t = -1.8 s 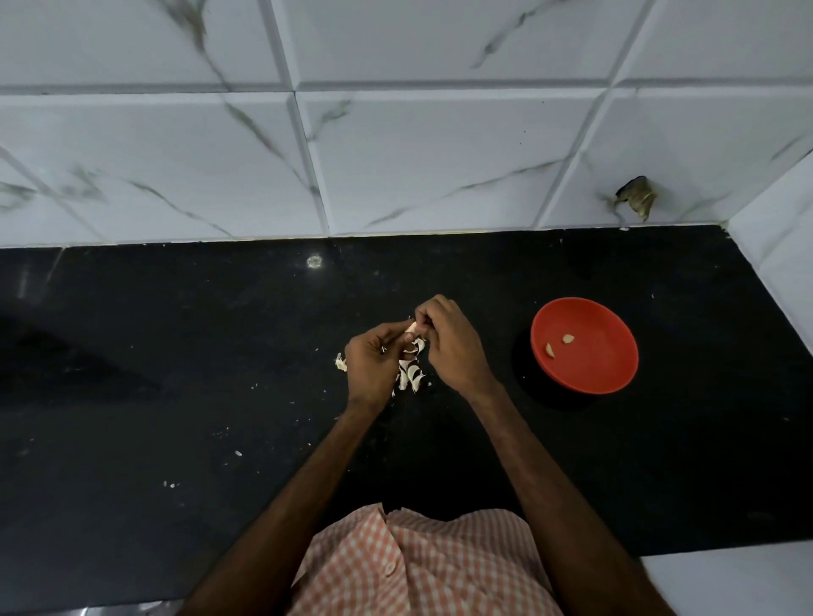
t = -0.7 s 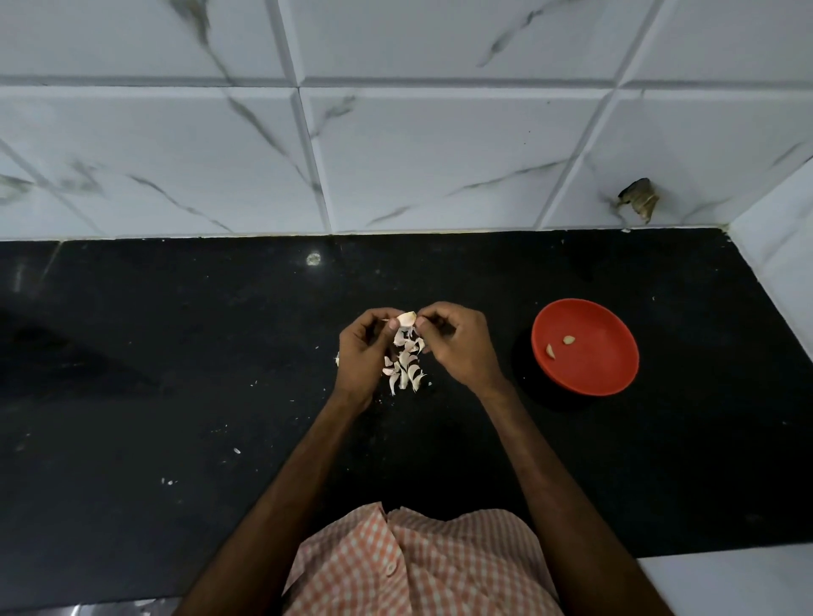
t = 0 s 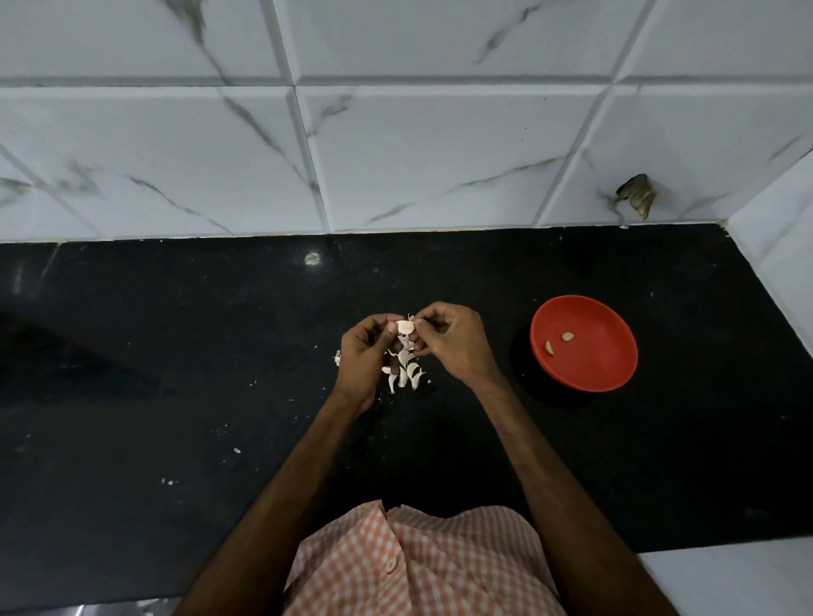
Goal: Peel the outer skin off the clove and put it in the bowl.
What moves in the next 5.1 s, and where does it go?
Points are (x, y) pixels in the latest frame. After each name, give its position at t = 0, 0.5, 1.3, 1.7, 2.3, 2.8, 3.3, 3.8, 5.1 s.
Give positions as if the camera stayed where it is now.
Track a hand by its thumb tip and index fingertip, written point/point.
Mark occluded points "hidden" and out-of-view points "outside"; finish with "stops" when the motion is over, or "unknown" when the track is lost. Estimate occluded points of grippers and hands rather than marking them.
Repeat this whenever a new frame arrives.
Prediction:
plump garlic clove: (405, 326) (399, 316) (413, 317) (407, 312) (412, 326) (416, 314) (411, 302) stops
left hand: (394, 328)/(404, 324) (391, 325)/(403, 321) (410, 327)/(418, 311) (408, 324)/(412, 310) (414, 339)/(414, 330) (417, 328)/(420, 312) (413, 316)/(421, 306) (416, 321)/(412, 311) (409, 316)/(407, 303)
right hand: (418, 323)/(414, 323) (405, 321)/(405, 312) (426, 312)/(423, 307) (429, 313)/(422, 307) (416, 326)/(415, 323) (437, 314)/(424, 311) (430, 314)/(424, 316) (420, 311)/(424, 304) (427, 295)/(425, 289)

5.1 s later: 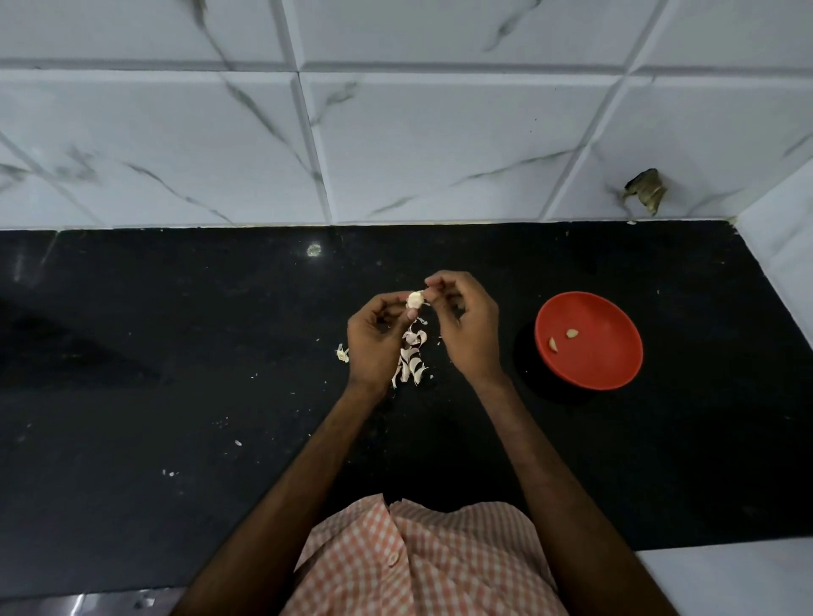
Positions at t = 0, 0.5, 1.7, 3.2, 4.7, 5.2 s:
plump garlic clove: (415, 300) (417, 300) (424, 307) (429, 314) (406, 306) (407, 305)
left hand: (414, 311)/(412, 298) (414, 312)/(401, 294) (431, 326)/(412, 308) (417, 313)/(418, 335) (402, 306)/(410, 310) (406, 317)/(408, 305)
right hand: (432, 290)/(430, 284) (418, 307)/(424, 293) (428, 311)/(433, 309) (435, 302)/(426, 310) (418, 306)/(415, 307) (422, 297)/(418, 300)

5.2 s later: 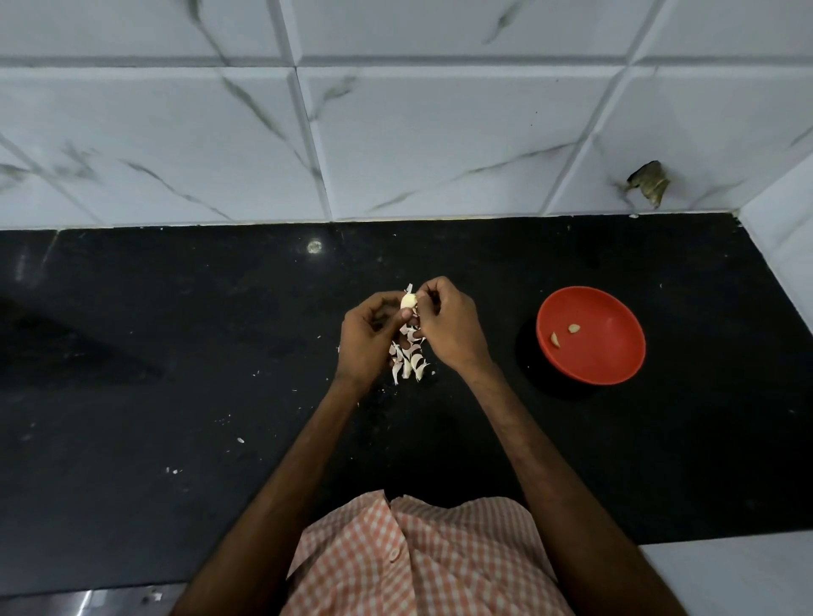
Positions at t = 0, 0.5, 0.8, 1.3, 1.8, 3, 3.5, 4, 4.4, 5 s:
plump garlic clove: (408, 301) (401, 296) (391, 292) (400, 303) (403, 300) (394, 301) (405, 304) (383, 291) (393, 303) (417, 320)
left hand: (407, 314)/(409, 301) (404, 305)/(414, 291) (395, 301)/(402, 292) (406, 312)/(403, 312) (404, 307)/(405, 313) (389, 305)/(395, 301) (402, 311)/(408, 306) (372, 290)/(396, 296) (389, 312)/(395, 305) (409, 327)/(408, 320)
right hand: (422, 293)/(419, 297) (412, 299)/(412, 304) (413, 300)/(412, 305) (408, 304)/(407, 301) (415, 303)/(414, 305) (403, 306)/(403, 310) (423, 305)/(418, 309) (415, 317)/(413, 311) (425, 320)/(419, 308) (451, 306)/(409, 311)

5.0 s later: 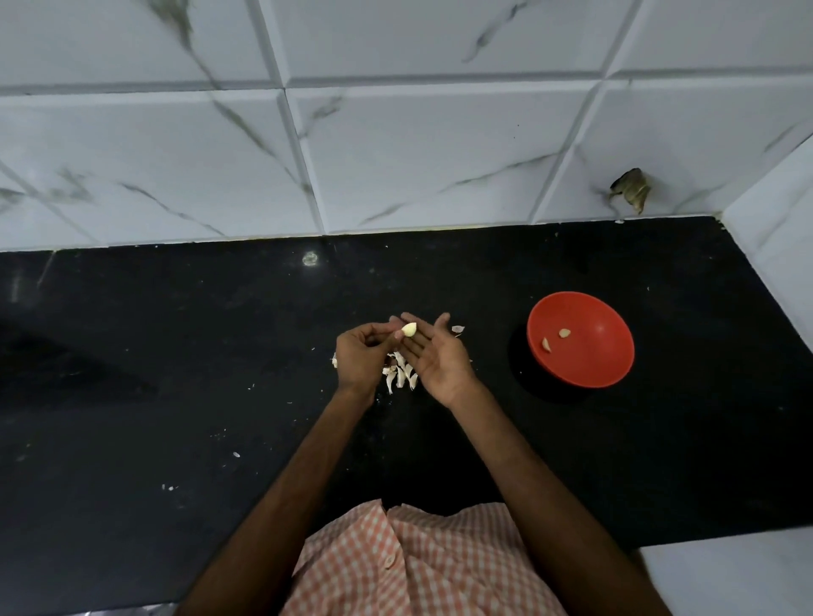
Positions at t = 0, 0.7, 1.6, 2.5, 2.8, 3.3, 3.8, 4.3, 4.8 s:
plump garlic clove: (409, 329) (554, 335) (508, 339) stops
slim garlic clove: hidden hidden hidden (386, 374) (400, 372) (397, 370) (394, 361) stops
left hand: (401, 337)/(400, 330) (472, 316)/(480, 313) (395, 387)/(399, 370) (388, 377)/(381, 371) (399, 381)/(402, 367) (397, 374)/(393, 373) (397, 367)/(392, 362) (396, 360)/(396, 355) (394, 362)/(388, 359)
right hand: (441, 315)/(401, 320) (587, 324)/(554, 334) (411, 389)/(407, 368) (408, 395)/(405, 385) (407, 377)/(404, 375) (403, 369)/(405, 372) (401, 364)/(404, 364) (405, 358)/(408, 357) (429, 362)/(413, 348)

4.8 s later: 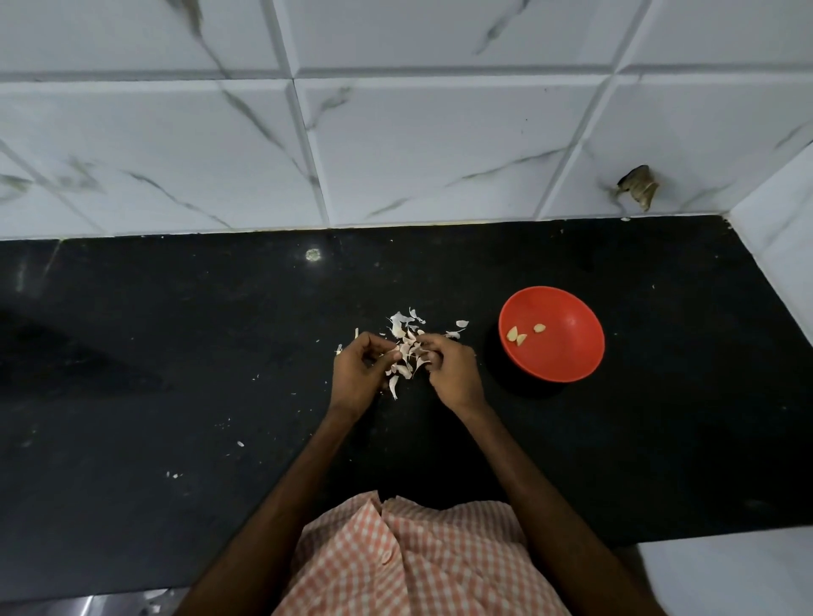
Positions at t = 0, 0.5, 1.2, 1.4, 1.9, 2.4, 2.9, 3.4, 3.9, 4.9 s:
slim garlic clove: (398, 349) (402, 352) (402, 354) (407, 351) (402, 342) (406, 345) (405, 338) (403, 327) (405, 327) (391, 326)
left hand: (399, 355)/(392, 352) (404, 358)/(398, 359) (396, 367)/(397, 366) (405, 357)/(405, 352) (401, 347)/(398, 344) (399, 359)/(404, 351) (401, 348)/(402, 346) (402, 337)/(400, 323) (400, 333)/(404, 325) (390, 329)/(393, 327)
right hand: (434, 356)/(417, 341) (410, 354)/(408, 355) (406, 357)/(411, 362) (414, 353)/(411, 353) (423, 339)/(425, 350) (410, 345)/(414, 358) (412, 341)/(412, 353) (408, 325)/(403, 339) (407, 331)/(405, 337) (421, 339)/(414, 334)

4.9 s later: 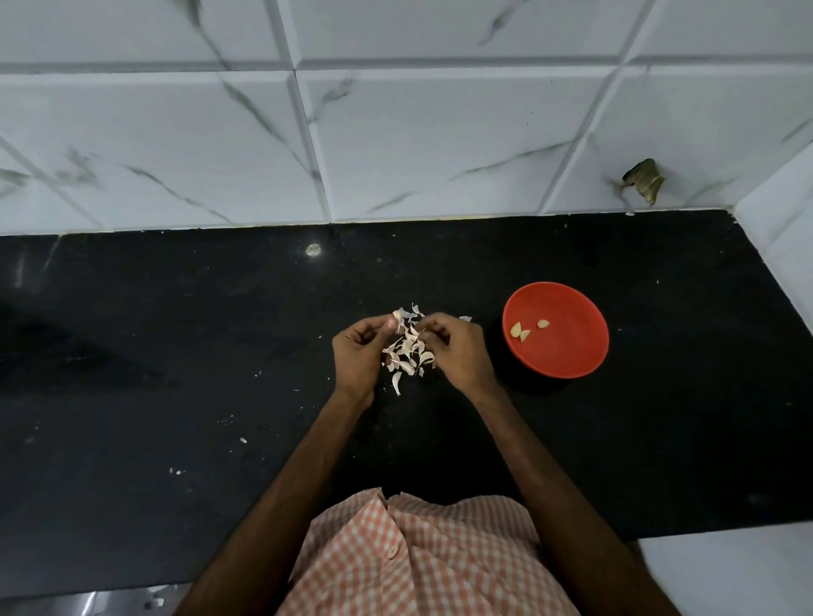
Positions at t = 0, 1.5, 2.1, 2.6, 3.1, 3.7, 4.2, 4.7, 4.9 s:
left hand: (394, 325)/(396, 323) (392, 320)/(400, 326) (387, 319)/(396, 348) (394, 320)/(397, 348) (394, 323)/(396, 350) (394, 319)/(396, 308) (396, 316)/(394, 311) (399, 321)/(404, 319) (398, 322)/(406, 320)
right hand: (424, 335)/(417, 330) (404, 320)/(414, 328) (395, 332)/(405, 331) (394, 333)/(410, 343) (395, 333)/(408, 349) (399, 309)/(397, 327) (415, 310)/(415, 306) (404, 319)/(407, 314) (404, 317)/(406, 318)

